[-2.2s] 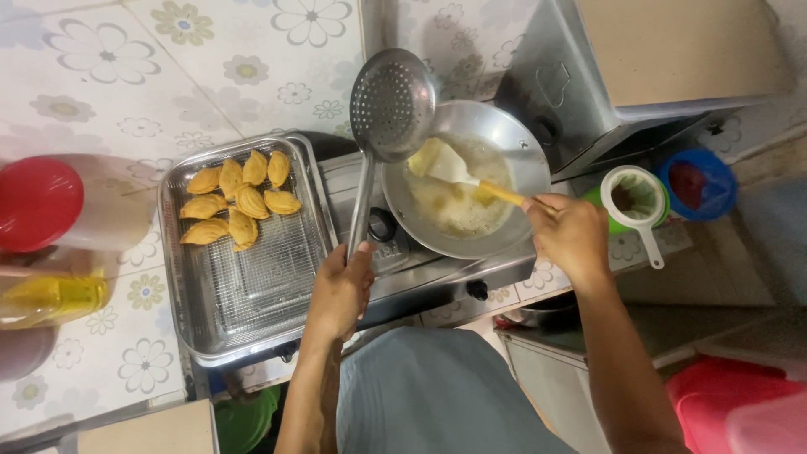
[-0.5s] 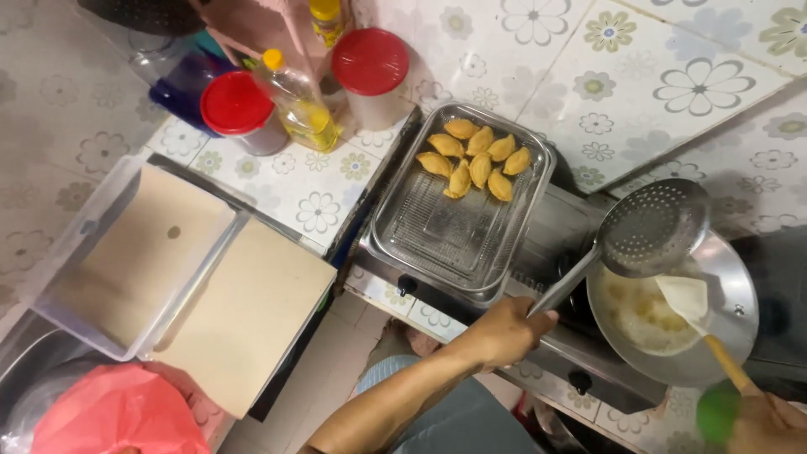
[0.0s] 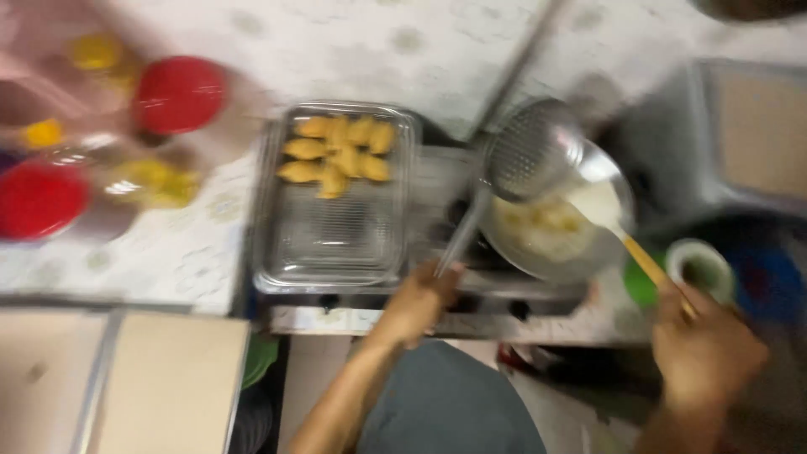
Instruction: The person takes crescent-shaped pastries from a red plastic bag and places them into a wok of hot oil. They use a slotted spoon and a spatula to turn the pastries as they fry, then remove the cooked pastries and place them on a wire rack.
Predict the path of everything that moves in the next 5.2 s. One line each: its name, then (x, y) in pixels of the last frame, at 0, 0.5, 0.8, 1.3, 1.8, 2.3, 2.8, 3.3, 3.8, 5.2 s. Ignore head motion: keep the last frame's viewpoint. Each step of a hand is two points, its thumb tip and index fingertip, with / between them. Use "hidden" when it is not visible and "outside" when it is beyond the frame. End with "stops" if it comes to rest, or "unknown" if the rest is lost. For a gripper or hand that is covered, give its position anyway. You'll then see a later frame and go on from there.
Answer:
metal slotted spoon: (520, 172) (536, 148) (545, 143) (538, 136) (538, 136) (541, 139) (538, 134) (539, 134) (541, 135) (536, 131)
white spatula with wooden handle: (624, 237) (641, 256) (621, 257) (578, 226) (585, 226) (597, 233) (618, 226) (591, 253) (577, 253) (562, 236)
left hand: (460, 267)/(452, 288) (476, 239)/(477, 253) (480, 232)/(482, 246) (471, 230)/(477, 242) (473, 226)/(478, 240) (476, 227)/(481, 242) (477, 225)/(479, 238) (478, 226)/(480, 240) (476, 228)/(480, 239) (472, 223)/(478, 237)
right hand: (673, 284)/(677, 290) (688, 302)/(687, 300) (666, 292)/(663, 307) (620, 264)/(627, 259) (630, 267)/(637, 259) (642, 279)/(650, 268) (670, 284)/(667, 283) (640, 301)/(631, 296) (619, 300)/(616, 292) (602, 283)/(608, 276)

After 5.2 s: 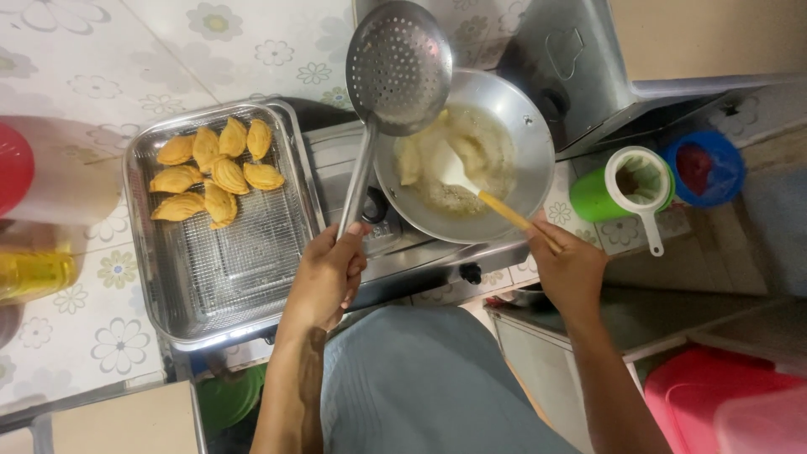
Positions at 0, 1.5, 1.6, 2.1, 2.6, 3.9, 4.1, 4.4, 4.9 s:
metal slotted spoon: (392, 93) (400, 93) (398, 94) (395, 91) (397, 94) (407, 88) (408, 90) (417, 84) (427, 87)
white spatula with wooden handle: (478, 192) (484, 191) (479, 193) (478, 185) (485, 183) (550, 155) (555, 153) (553, 150) (550, 149)
left hand: (354, 223)/(371, 233) (357, 225)/(374, 232) (357, 225)/(374, 232) (357, 222)/(373, 231) (357, 225)/(374, 232) (368, 218)/(381, 231) (369, 219)/(381, 229) (376, 212)/(389, 223) (383, 215)/(398, 228)
right hand: (530, 231)/(535, 221) (526, 228)/(528, 216) (527, 226)/(531, 215) (531, 224)/(538, 213) (526, 225)/(527, 213) (593, 208)/(598, 196) (605, 206)/(600, 198) (600, 201)/(592, 200) (593, 199)/(595, 189)

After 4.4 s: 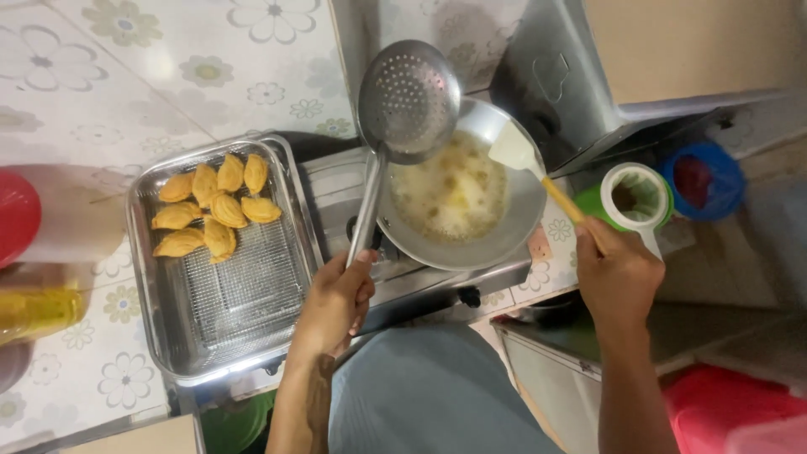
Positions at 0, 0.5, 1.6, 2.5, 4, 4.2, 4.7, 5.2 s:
metal slotted spoon: (401, 125) (411, 125) (434, 147) (410, 157) (391, 135) stops
white spatula with wooden handle: (542, 178) (540, 176) (550, 193) (549, 202) (504, 205) (508, 205) (531, 172) (515, 169)
left hand: (365, 250)/(380, 259) (372, 252)/(389, 262) (390, 276)/(406, 281) (379, 278)/(393, 318) (360, 258)/(375, 266) stops
right hand: (591, 227)/(584, 227) (585, 225)/(586, 214) (590, 244)/(592, 234) (587, 241)/(596, 232) (567, 236)/(571, 225) (580, 234)/(579, 231) (599, 217)/(603, 207) (567, 214)/(569, 204)

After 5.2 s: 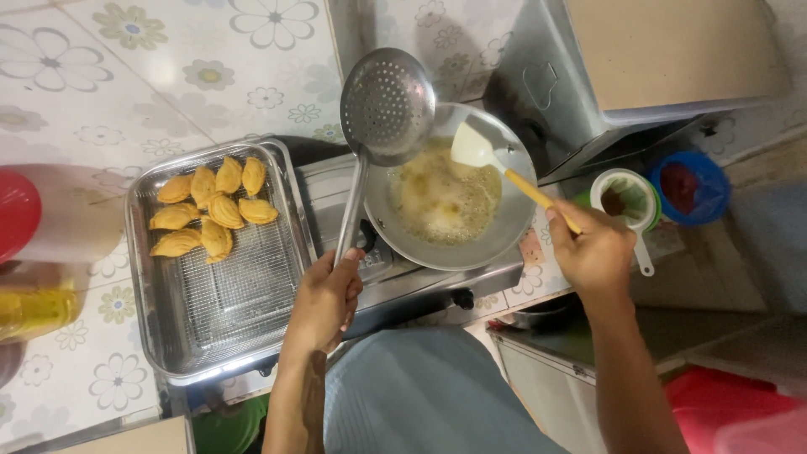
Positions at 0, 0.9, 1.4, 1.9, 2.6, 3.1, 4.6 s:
white spatula with wooden handle: (503, 170) (505, 170) (511, 163) (481, 189) (467, 193) (489, 179) (497, 214)
right hand: (553, 213)/(555, 203) (551, 214)/(547, 205) (552, 197)/(551, 190) (529, 203)/(529, 196) (536, 210)/(535, 204) (558, 208)/(557, 196) (564, 242)/(563, 226)

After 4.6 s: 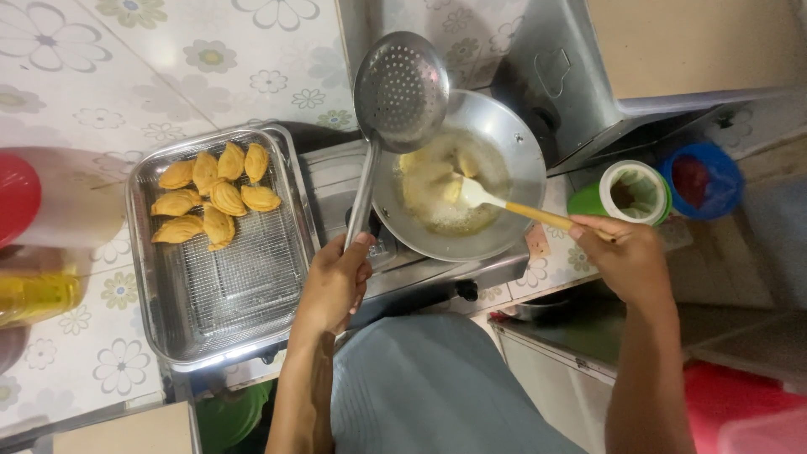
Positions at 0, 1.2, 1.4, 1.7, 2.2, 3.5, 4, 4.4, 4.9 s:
white spatula with wooden handle: (506, 204) (503, 214) (510, 209) (497, 216) (479, 206) (465, 193) (537, 166) (541, 192) (502, 187)
right hand: (574, 234)/(573, 217) (573, 246)/(571, 232) (574, 246)/(573, 232) (561, 251)/(557, 238) (527, 245)/(526, 234) (534, 242)/(536, 224) (591, 218)/(596, 200) (588, 232)/(583, 223) (556, 223)/(557, 210)

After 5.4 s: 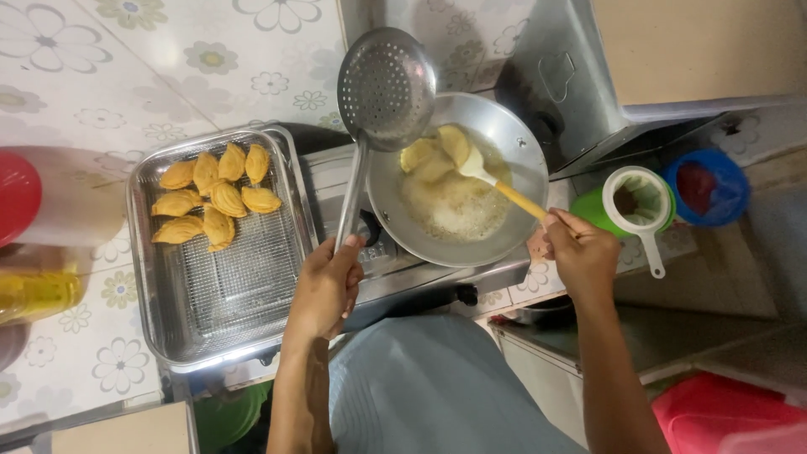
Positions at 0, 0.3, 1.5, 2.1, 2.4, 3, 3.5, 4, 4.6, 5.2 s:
metal slotted spoon: (381, 113) (380, 115) (399, 122) (398, 120) (403, 120) (396, 120) (390, 121) (394, 122) (392, 121) (387, 120)
white spatula with wooden handle: (496, 183) (501, 187) (547, 182) (531, 199) (503, 214) (487, 200) (496, 206) (515, 223) (519, 211) (496, 204)
pale crescent-shaped pastry: hidden hidden hidden hidden hidden (440, 192) (447, 201) (450, 218) stops
left hand: (349, 237)/(366, 248) (349, 238)/(366, 249) (367, 240)/(380, 249) (370, 238)/(379, 250) (368, 238)/(384, 248) (362, 239)/(376, 248) (357, 242)/(370, 249) stops
right hand: (552, 222)/(555, 210) (567, 219)/(568, 214) (609, 231)/(616, 216) (589, 236)/(586, 223) (569, 240)/(568, 230) (549, 234)/(550, 221) (562, 238)/(563, 227) (586, 262)/(586, 246) (596, 260)/(594, 241) (537, 243)/(535, 233)

